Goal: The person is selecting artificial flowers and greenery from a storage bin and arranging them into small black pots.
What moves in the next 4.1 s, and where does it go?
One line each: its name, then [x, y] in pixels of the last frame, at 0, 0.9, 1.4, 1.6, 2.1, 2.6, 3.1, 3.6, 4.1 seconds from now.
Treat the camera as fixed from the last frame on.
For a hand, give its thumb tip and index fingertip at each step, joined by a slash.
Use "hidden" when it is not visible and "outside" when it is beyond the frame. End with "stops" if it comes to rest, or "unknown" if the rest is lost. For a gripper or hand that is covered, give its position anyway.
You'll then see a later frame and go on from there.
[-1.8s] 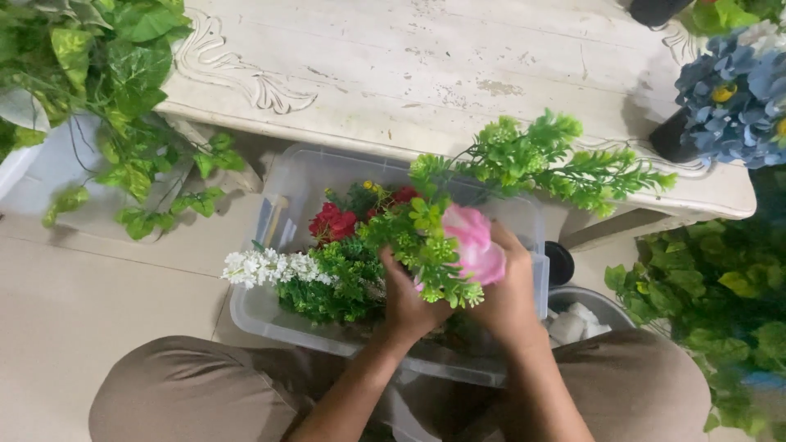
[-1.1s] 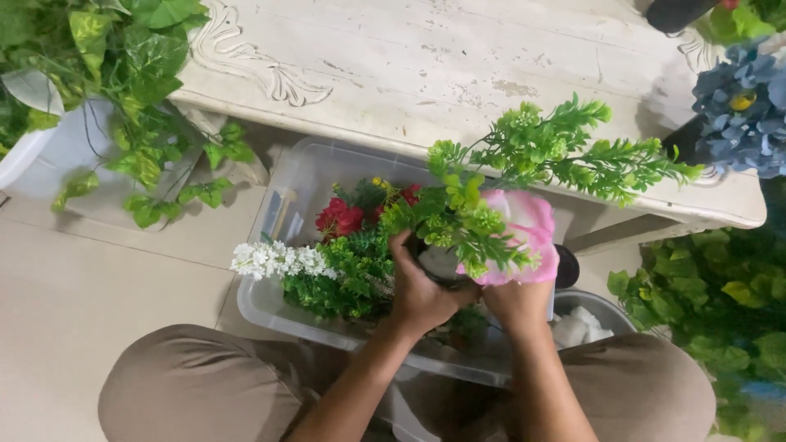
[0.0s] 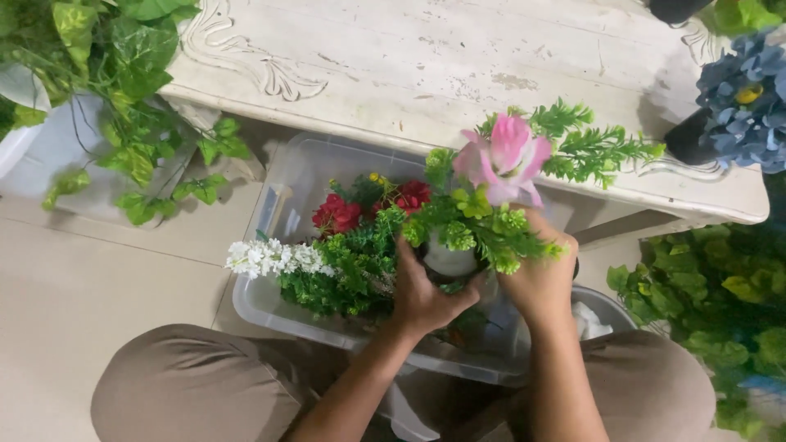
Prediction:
small black pot: [450, 258] [448, 263] [442, 269] [439, 270] [437, 270] [438, 263] [441, 255] [453, 239] [471, 246]
pink artificial rose: [502, 161] [484, 168] [451, 173] [452, 176] [461, 178] [469, 167] [478, 188] [482, 151] [496, 173]
light green leafy sprig: [510, 187] [520, 203] [516, 205] [517, 209] [520, 211] [529, 195] [535, 214] [508, 139] [458, 134]
white foam piece: [450, 258] [445, 272] [436, 276] [432, 276] [436, 278] [438, 275] [443, 255] [449, 234] [469, 247]
left hand: [489, 278]/[422, 216] [482, 288]/[432, 220] [477, 291]/[437, 232] [480, 288]/[428, 229] [486, 287]/[425, 225] [488, 276]/[426, 223] [496, 282]/[427, 217] [470, 268]/[443, 229] [493, 268]/[460, 248]
right hand: [496, 232]/[498, 223] [484, 231]/[493, 221] [471, 237]/[478, 222] [468, 239]/[476, 223] [468, 243]/[474, 221] [473, 250]/[479, 222] [462, 257]/[482, 245] [463, 245]/[477, 229] [487, 247]/[495, 220]

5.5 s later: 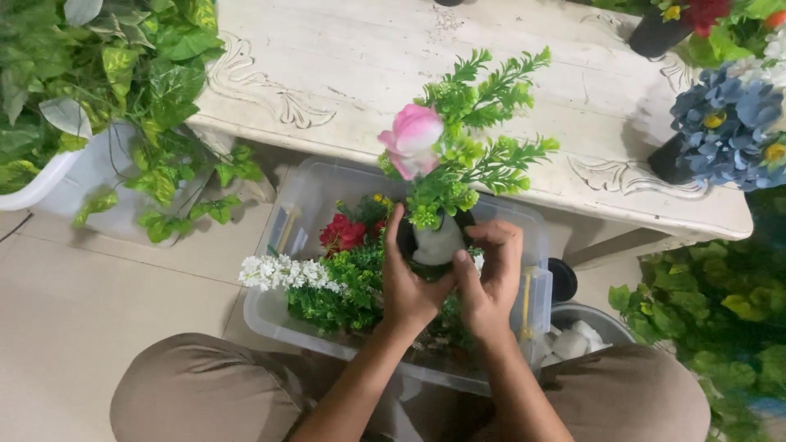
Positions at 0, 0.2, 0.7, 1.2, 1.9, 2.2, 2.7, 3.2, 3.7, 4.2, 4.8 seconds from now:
small black pot: [435, 242] [439, 247] [443, 254] [444, 256] [446, 253] [446, 244] [448, 257] [443, 244] [429, 240] [417, 235] [452, 264]
pink artificial rose: [413, 140] [446, 140] [478, 167] [473, 157] [514, 140] [502, 149] [448, 157] [449, 172] [444, 187] [458, 225] hidden
light green leafy sprig: [473, 141] [499, 154] [522, 186] [524, 185] [524, 186] [537, 180] [511, 176] [483, 160] [467, 150] [442, 146] [513, 203]
white foam piece: [436, 241] [439, 245] [441, 258] [444, 257] [444, 251] [446, 242] [442, 256] [442, 246] [428, 241] [420, 236] [455, 265]
left hand: [468, 264]/[399, 207] [477, 268]/[407, 206] [475, 283]/[424, 212] [480, 281]/[423, 220] [485, 269]/[420, 213] [476, 263]/[418, 207] [466, 266]/[440, 219] [475, 262]/[398, 195] [459, 257]/[387, 197] [451, 251]/[374, 193] [480, 291]/[427, 217]
right hand: [460, 249]/[472, 230] [470, 254]/[486, 211] [484, 250]/[486, 254] [479, 249]/[479, 231] [510, 231]/[502, 227] [503, 237]/[496, 225] [452, 243]/[452, 240] [493, 237]/[484, 240] [476, 247]/[469, 246] [494, 265]/[487, 266] [475, 244]/[471, 239]

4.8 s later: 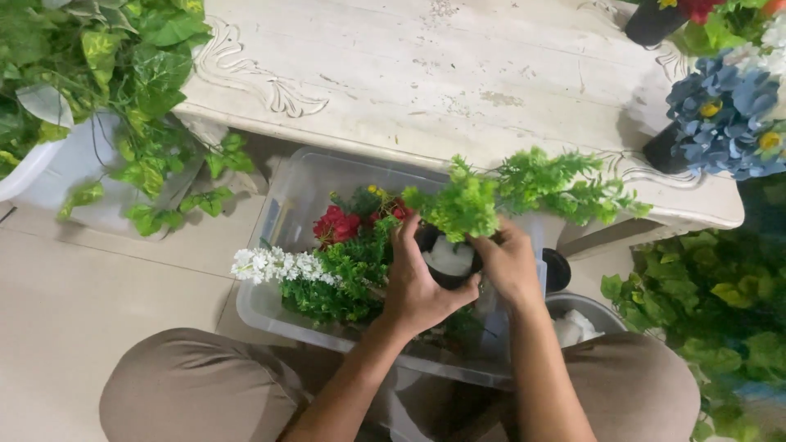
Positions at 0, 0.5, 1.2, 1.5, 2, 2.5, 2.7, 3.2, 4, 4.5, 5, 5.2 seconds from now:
small black pot: [448, 254] [456, 255] [451, 261] [455, 265] [442, 250] [435, 245] [427, 242] [425, 250] [429, 247] [433, 242] stops
light green leafy sprig: [510, 190] [516, 185] [528, 141] [482, 180] [444, 200] [432, 192] stops
white foam piece: [451, 255] [457, 259] [445, 261] [452, 263] [437, 248] [427, 247] [418, 239] [421, 244] [426, 241] [429, 237] stops
left hand: [477, 281]/[421, 207] [481, 280]/[448, 253] [474, 285]/[433, 236] [479, 296]/[427, 237] [459, 276]/[418, 209] [452, 273]/[414, 207] [440, 255]/[406, 210] [414, 250]/[416, 226] [426, 251]/[416, 235] [414, 244]/[415, 226] [422, 241]/[419, 218] [424, 245]/[416, 218]
right hand: [471, 233]/[467, 228] [468, 221]/[473, 231] [509, 201]/[502, 212] [461, 243]/[460, 250] [475, 247]/[473, 249] [437, 250]/[432, 234] [430, 245]/[436, 238] [414, 255]/[432, 233] [408, 254]/[434, 230] [411, 248]/[439, 227] [422, 252]/[448, 214] [422, 251]/[441, 213]

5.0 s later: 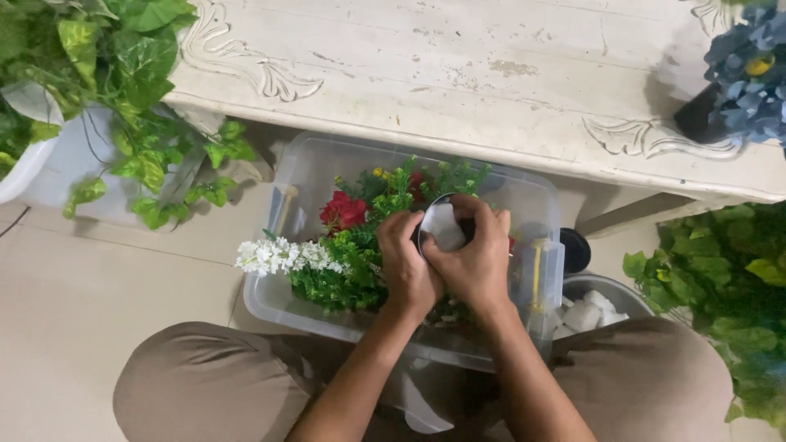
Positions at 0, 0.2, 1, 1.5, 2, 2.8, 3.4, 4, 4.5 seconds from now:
white foam piece: [442, 225] [440, 226] [471, 200] [470, 208] [461, 214] [461, 226] [448, 224] [442, 221] [450, 234]
left hand: [427, 233]/[423, 209] [429, 237]/[420, 208] [467, 247]/[423, 186] [464, 251]/[439, 229] [460, 250]/[439, 233] [465, 257]/[450, 242] [462, 247]/[441, 238] [463, 244]/[433, 228] [471, 256]/[440, 227]
right hand: [427, 243]/[455, 202] [426, 243]/[447, 202] [468, 228]/[491, 180] [469, 232]/[484, 191] [466, 233]/[472, 202] [461, 232]/[464, 210] [447, 220]/[453, 216] [457, 228]/[459, 210] [461, 219]/[466, 221]

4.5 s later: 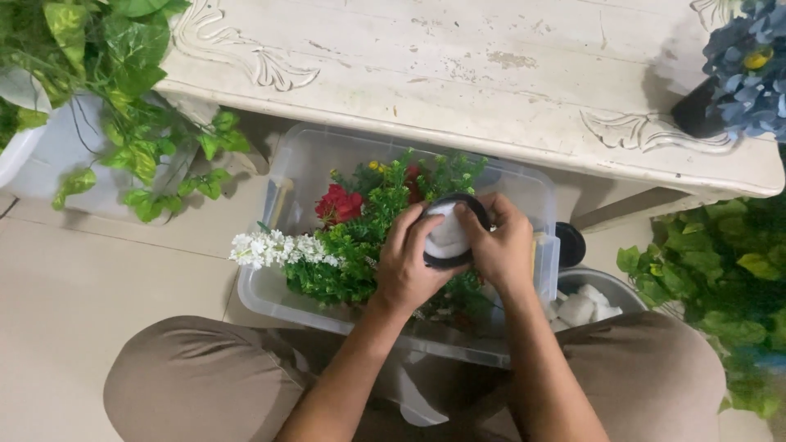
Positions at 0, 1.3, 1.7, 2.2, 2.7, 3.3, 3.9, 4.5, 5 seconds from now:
small black pot: [452, 231] [417, 233] [437, 258] [450, 271] [461, 261] [454, 252] [451, 248] stops
light green leafy sprig: [432, 178] [443, 192] [471, 187] [589, 143] [530, 118] [516, 118] [546, 127] [530, 135] [547, 138]
white foam piece: [448, 227] [416, 230] [435, 255] [449, 268] [459, 260] [454, 251] [451, 246] stops
left hand: [470, 249]/[438, 220] [444, 252]/[389, 204] [475, 282]/[404, 219] [488, 301]/[422, 222] [496, 291]/[444, 220] [492, 276]/[439, 214] [490, 270]/[436, 212] stops
right hand: [460, 212]/[464, 214] [433, 254]/[432, 257] [459, 269]/[449, 260] [526, 209]/[522, 210] [479, 182]/[478, 181] [463, 192]/[465, 189] [483, 181]/[472, 189] [464, 191]/[459, 202] [476, 189]/[474, 194]

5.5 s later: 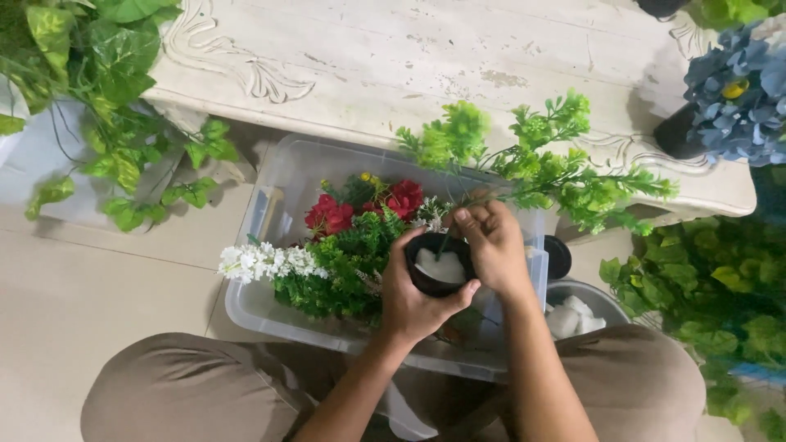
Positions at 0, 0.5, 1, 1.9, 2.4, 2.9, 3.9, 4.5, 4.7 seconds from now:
small black pot: [440, 264] [441, 270] [444, 268] [441, 269] [443, 271] [452, 270] [458, 266] [447, 260] [450, 262]
light green leafy sprig: [528, 162] [514, 180] [534, 171] [512, 177] [508, 184] [536, 183] [535, 194] [496, 179] [495, 177]
white foam piece: [440, 264] [441, 274] [443, 271] [442, 273] [442, 276] [450, 274] [455, 271] [447, 262] [450, 266]
left hand: [479, 287]/[427, 228] [479, 293]/[430, 234] [484, 292]/[434, 232] [482, 294]/[430, 235] [484, 294]/[433, 239] [493, 298]/[444, 229] [498, 300]/[448, 218] [486, 285]/[435, 225] [493, 293]/[433, 224]
right hand: [457, 211]/[462, 217] [444, 232]/[445, 239] [465, 216]/[467, 224] [452, 230]/[455, 237] [450, 243]/[453, 248] [470, 211]/[463, 233] [470, 216]/[458, 238] [464, 223]/[466, 221] [463, 226]/[466, 225]

